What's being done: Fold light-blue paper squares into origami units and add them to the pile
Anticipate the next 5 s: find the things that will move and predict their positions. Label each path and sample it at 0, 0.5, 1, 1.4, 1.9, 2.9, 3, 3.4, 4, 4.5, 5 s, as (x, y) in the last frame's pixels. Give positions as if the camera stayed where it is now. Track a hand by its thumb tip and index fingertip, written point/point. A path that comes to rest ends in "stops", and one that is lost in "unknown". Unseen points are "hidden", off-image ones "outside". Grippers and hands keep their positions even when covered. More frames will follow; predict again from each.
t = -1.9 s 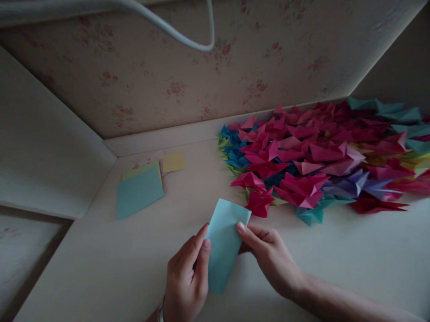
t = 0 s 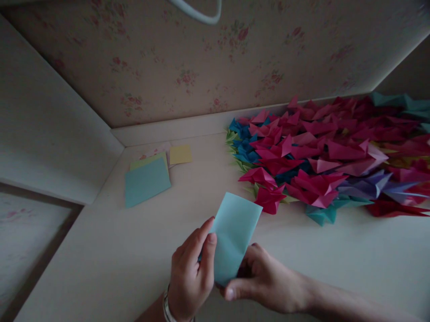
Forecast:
light-blue folded origami paper: (234, 235) (233, 232) (239, 242) (226, 232) (228, 224) (228, 216) (227, 216) (226, 216) stops
left hand: (211, 240)/(216, 221) (221, 243)/(216, 214) (224, 249)/(221, 219) (211, 233)/(207, 210) (221, 245)/(225, 250) (221, 236)/(221, 242) (222, 236)/(220, 242) (217, 231)/(216, 233) (215, 228)/(214, 230) (216, 228)/(213, 236) (216, 228)/(211, 240)
right hand: (221, 290)/(222, 300) (228, 253)/(226, 291) (273, 198)/(264, 206) (249, 237)/(239, 220) (248, 234)/(245, 244) (246, 231)/(247, 238) (245, 228)/(247, 235) (244, 227)/(243, 227) (238, 223)/(240, 232) (238, 223)/(239, 232) (240, 224)/(245, 222)

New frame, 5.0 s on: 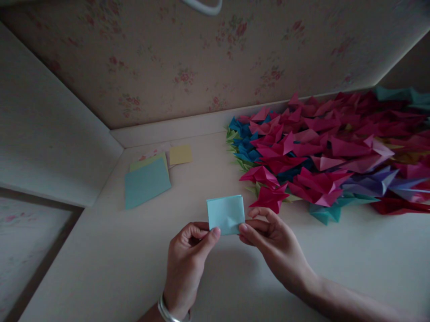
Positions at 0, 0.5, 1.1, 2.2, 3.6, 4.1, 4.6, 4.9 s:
light-blue folded origami paper: (226, 215) (228, 217) (232, 228) (232, 226) (236, 222) (231, 228) (220, 222) (219, 212)
left hand: (218, 229)/(213, 241) (220, 228)/(210, 223) (232, 238)/(232, 239) (229, 235)/(230, 236) (231, 248)/(224, 228) (210, 234)/(219, 224) (201, 227)/(198, 229) (211, 234)/(218, 232)
right hand: (242, 224)/(247, 222) (242, 222)/(243, 219) (243, 221)/(246, 237) (234, 237)/(235, 242) (246, 238)/(239, 229) (255, 248)/(248, 227) (243, 250)/(237, 246) (249, 231)/(240, 235)

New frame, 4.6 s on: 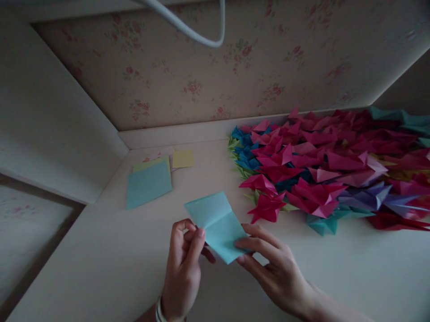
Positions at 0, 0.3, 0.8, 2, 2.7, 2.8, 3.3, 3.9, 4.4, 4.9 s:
light-blue folded origami paper: (218, 226) (218, 216) (218, 218) (217, 220) (224, 227) (216, 220) (214, 215) (223, 230) (229, 227) (228, 227)
left hand: (200, 230)/(198, 231) (210, 237)/(216, 235) (217, 238)/(220, 234) (218, 231)/(202, 209) (223, 239)/(221, 241) (218, 232)/(216, 237) (212, 223)/(213, 241) (205, 235)/(212, 216) (215, 244)/(223, 225) (214, 248)/(225, 244)
right hand: (240, 256)/(234, 251) (246, 237)/(237, 240) (247, 234)/(247, 245) (243, 235)/(245, 235) (230, 243)/(231, 228) (233, 239)/(232, 229) (236, 238)/(233, 227) (239, 258)/(232, 251) (248, 253)/(241, 248) (254, 246)/(248, 250)

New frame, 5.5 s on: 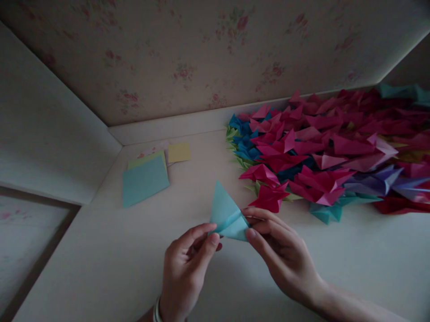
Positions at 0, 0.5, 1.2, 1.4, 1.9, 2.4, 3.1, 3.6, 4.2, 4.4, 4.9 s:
light-blue folded origami paper: (227, 216) (229, 219) (226, 219) (227, 219) (228, 215) (229, 216) (228, 215) (226, 220) (233, 231) (232, 229) (229, 227)
left hand: (215, 235)/(217, 230) (220, 239)/(222, 245) (219, 234)/(218, 216) (218, 233)/(219, 224) (215, 231)/(219, 217) (213, 228)/(211, 209) (214, 232)/(210, 228) (220, 233)/(225, 228) (224, 238)/(226, 252) (225, 240)/(227, 248) (222, 236)/(225, 246)
right hand: (248, 231)/(245, 240) (253, 227)/(250, 237) (247, 227)/(247, 236) (245, 228)/(248, 230) (247, 221)/(252, 219) (248, 220)/(254, 214) (247, 222)/(252, 218) (245, 224)/(247, 223) (230, 248)/(234, 224) (229, 245)/(233, 224) (232, 238)/(235, 224)

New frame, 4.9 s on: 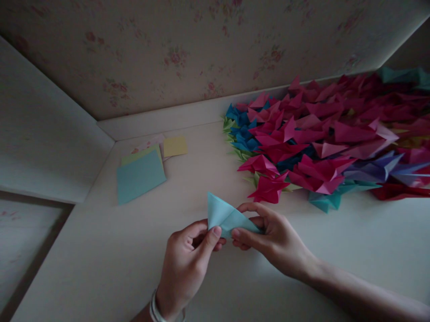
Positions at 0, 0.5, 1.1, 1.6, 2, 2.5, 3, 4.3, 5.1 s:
light-blue folded origami paper: (228, 219) (226, 218) (208, 208) (241, 254) (241, 254) (238, 252) (234, 231) (245, 251) (231, 247)
left hand: (221, 228)/(225, 239) (218, 226)/(221, 234) (202, 213)/(205, 222) (231, 240)/(235, 247) (228, 240)/(227, 242) (225, 237)/(225, 240) (217, 222)/(225, 226) (229, 229)/(229, 225) (220, 224)/(224, 220)
right hand: (232, 230)/(235, 216) (233, 236)/(233, 216) (243, 222)/(241, 218) (255, 239)/(241, 231) (252, 261)/(239, 239) (255, 261)/(240, 238) (247, 231)/(243, 223) (253, 241)/(234, 225) (236, 227)/(231, 235)

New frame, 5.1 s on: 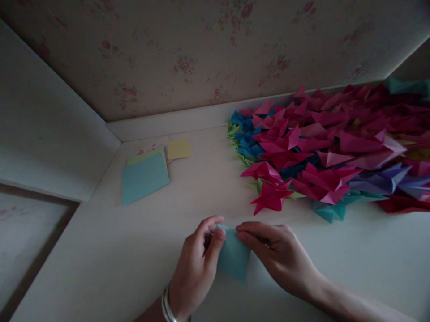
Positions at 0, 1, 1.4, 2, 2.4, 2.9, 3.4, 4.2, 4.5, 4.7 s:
light-blue folded origami paper: (233, 253) (231, 265) (236, 237) (238, 243) (237, 242) (230, 245) (232, 246) (244, 234) (243, 231) (243, 230)
left hand: (222, 229)/(226, 226) (223, 232)/(225, 251) (219, 231)/(218, 212) (235, 268)/(225, 224) (237, 270)/(230, 228) (231, 252)/(236, 236) (230, 253)/(238, 243) (229, 243)/(239, 237) (227, 242)/(233, 244) (225, 236)/(229, 238)
right hand: (238, 233)/(233, 241) (234, 239)/(235, 259) (244, 218)/(239, 225) (247, 218)/(237, 212) (245, 219)/(233, 214) (251, 232)/(234, 229) (248, 247)/(237, 244) (254, 219)/(248, 233) (254, 217)/(251, 229) (253, 217)/(253, 229)

